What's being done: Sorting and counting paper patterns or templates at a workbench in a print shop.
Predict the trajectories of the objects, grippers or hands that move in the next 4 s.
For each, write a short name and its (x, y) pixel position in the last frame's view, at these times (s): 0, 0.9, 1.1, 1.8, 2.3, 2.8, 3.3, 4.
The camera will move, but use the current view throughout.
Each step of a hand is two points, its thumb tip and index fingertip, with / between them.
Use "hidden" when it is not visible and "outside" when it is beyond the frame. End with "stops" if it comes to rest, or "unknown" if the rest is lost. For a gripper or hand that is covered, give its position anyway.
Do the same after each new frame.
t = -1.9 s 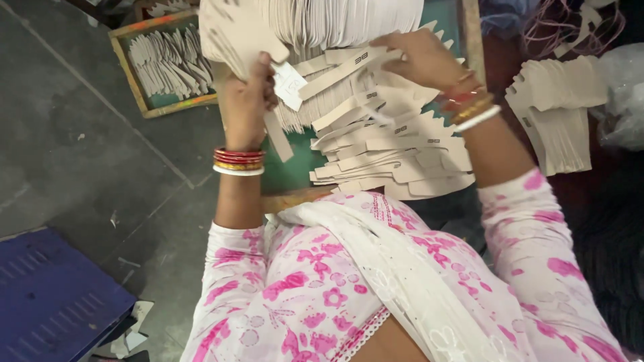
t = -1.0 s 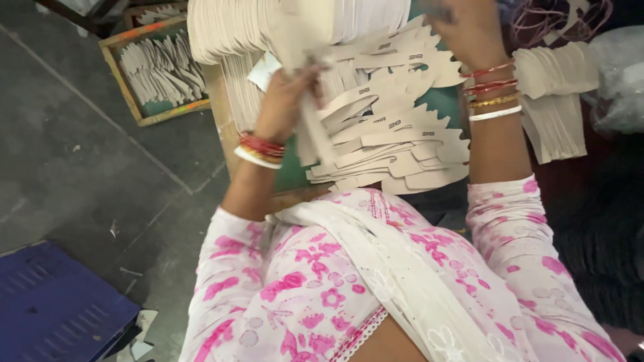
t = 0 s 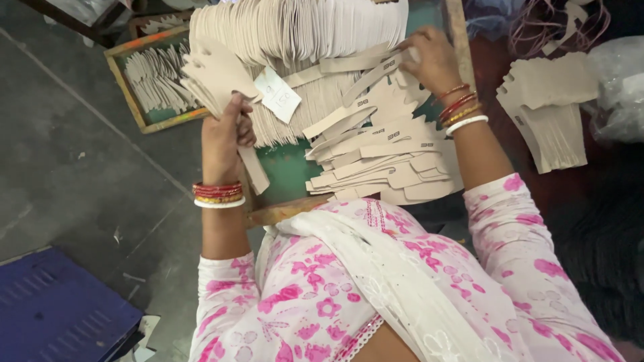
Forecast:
bundle of beige templates: (226, 90) (321, 81) (257, 89) (182, 101) (143, 82) (338, 95) (254, 68) (300, 94)
beige notched template: (385, 70) (360, 51) hidden hidden hidden hidden hidden hidden
beige notched template: (357, 60) (382, 61) (387, 61) hidden hidden hidden hidden hidden
beige notched template: hidden hidden hidden (367, 88) (390, 84) hidden hidden hidden
left hand: (235, 98)/(246, 113) (336, 105)/(339, 110) (269, 98)/(272, 104) (194, 111)/(205, 123) (174, 83)/(184, 97) (341, 121)/(346, 116) (264, 95)/(272, 102) (301, 104)/(308, 120)
right hand: (401, 66)/(403, 49) (377, 67)/(375, 42) (422, 54)/(425, 32) (375, 74)/(373, 61) (408, 80)/(409, 78) (391, 150)/(386, 119) (401, 171)/(391, 143) (378, 99)/(378, 84)

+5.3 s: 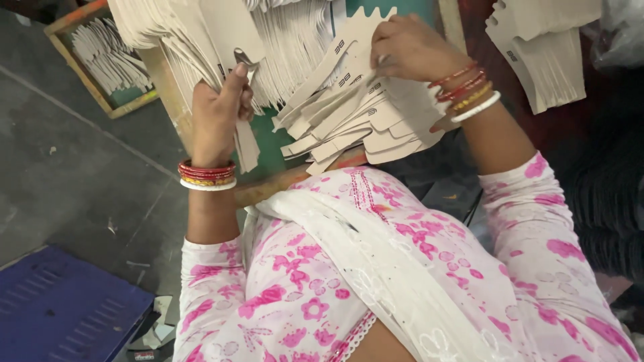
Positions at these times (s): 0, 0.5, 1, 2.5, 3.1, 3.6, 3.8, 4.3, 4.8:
bundle of beige templates: (221, 50) (235, 39) (296, 56) (221, 49) (227, 44) (308, 68) (264, 65) (283, 57) (289, 61)
left hand: (243, 67)/(248, 86) (261, 57)/(265, 73) (318, 81)/(318, 75) (252, 69)/(257, 67) (256, 60)/(258, 61) (325, 100)/(321, 90) (280, 84)/(284, 71) (313, 80)/(308, 58) (303, 82)/(309, 68)

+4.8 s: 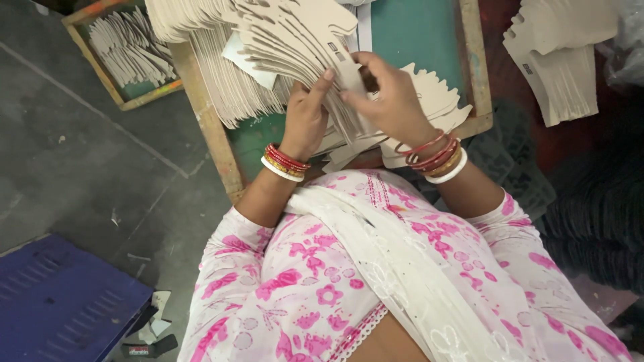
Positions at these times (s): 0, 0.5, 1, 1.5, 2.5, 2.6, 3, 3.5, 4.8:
bundle of beige templates: (314, 55) (319, 64) (317, 66) (325, 62) (233, 55) (229, 55) (338, 76) (273, 66) (249, 64)
left hand: (325, 77)/(331, 65) (326, 75)/(336, 58) (329, 77)/(337, 61) (336, 79)/(347, 59) (266, 69)/(263, 53) (258, 66)/(255, 49) (349, 100)/(335, 98) (284, 69)/(289, 50) (280, 68)/(277, 59)
right hand: (346, 94)/(353, 57) (348, 81)/(361, 70) (370, 15)/(367, 27) (361, 90)/(363, 96) (393, 96)/(388, 87) (396, 97)/(394, 91) (367, 89)/(362, 79) (375, 111)/(375, 96) (409, 110)/(401, 91)

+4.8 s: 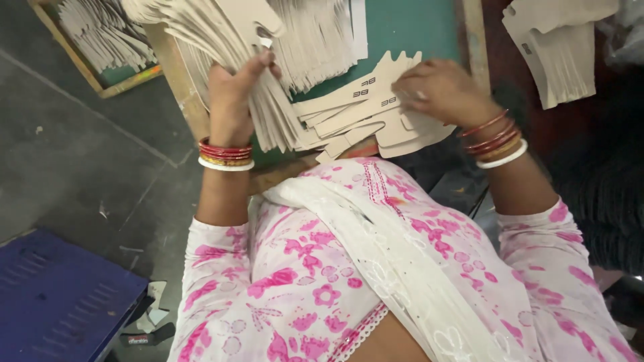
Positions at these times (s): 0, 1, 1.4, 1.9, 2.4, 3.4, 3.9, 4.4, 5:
bundle of beige templates: (240, 55) (293, 56) (252, 51) (232, 49) (257, 53) (306, 59) (271, 56) (249, 58) (238, 60)
beige notched template: hidden hidden (378, 113) (409, 80) hidden hidden hidden hidden hidden
left hand: (273, 59)/(269, 50) (320, 75)/(317, 63) (271, 51)/(264, 33) (255, 57)/(248, 42) (281, 66)/(273, 47) (331, 86)/(332, 72) (290, 67)/(283, 39) (273, 67)/(263, 40) (262, 70)/(251, 40)
right hand: (407, 101)/(398, 82) (396, 75)/(403, 45) (388, 122)/(386, 103) (442, 87)/(444, 76) (422, 110)/(418, 97) (394, 82)/(399, 60) (391, 116)/(390, 104) (390, 124)/(388, 108) (392, 129)/(385, 115)

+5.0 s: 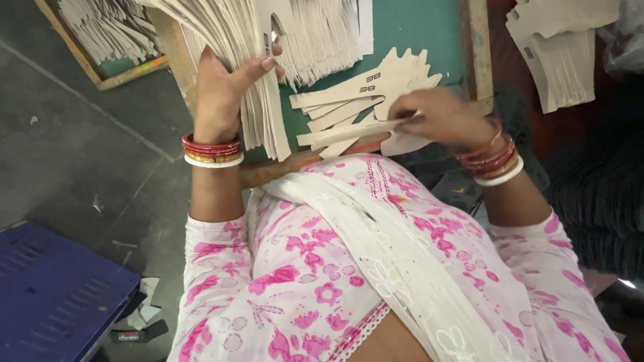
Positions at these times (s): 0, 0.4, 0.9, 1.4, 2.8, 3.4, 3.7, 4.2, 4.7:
bundle of beige templates: (247, 52) (251, 55) (264, 61) (339, 58) (253, 60) (275, 53) (255, 53) stops
left hand: (270, 63)/(260, 32) (276, 68)/(269, 41) (291, 77)/(286, 48) (359, 102)/(347, 64) (265, 71)/(251, 37) (283, 67)/(269, 29) (269, 64)/(253, 30) (261, 65)/(241, 26) (263, 65)/(242, 26)
right hand: (398, 128)/(392, 114) (394, 108)/(392, 92) (395, 93)/(387, 86) (380, 78)/(373, 70) (399, 102)/(392, 93) (389, 90)/(382, 76) (400, 84)/(400, 76) (390, 96)/(379, 71) (407, 76)/(410, 57)

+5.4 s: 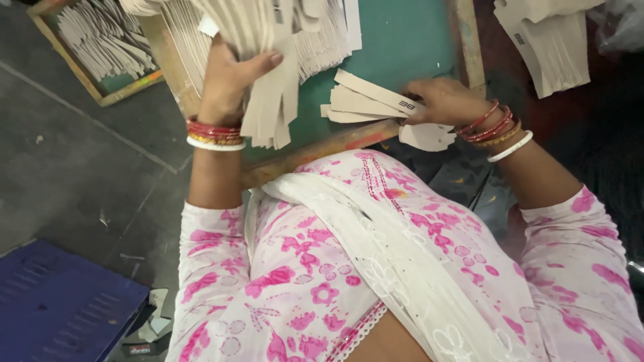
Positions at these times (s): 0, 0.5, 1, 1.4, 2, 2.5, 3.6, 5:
bundle of beige templates: (262, 48) (360, 48) (375, 44) (400, 48) (365, 38) (376, 36) (407, 58) (411, 47)
beige notched template: (402, 113) (398, 65) hidden hidden hidden hidden hidden hidden
left hand: (274, 58)/(265, 21) (364, 67)/(364, 48) (375, 59)/(381, 45) (404, 75)/(392, 38) (380, 55)/(374, 39) (381, 60)/(381, 43) (372, 124)/(371, 38) (368, 81)/outside
right hand: (407, 122)/(407, 98) (417, 39)/(410, 31) (417, 32)/(416, 14) (440, 21)/(400, 15) (430, 6)/outside (411, 26)/(416, 40) (397, 80)/(387, 27) (380, 100)/(395, 26)

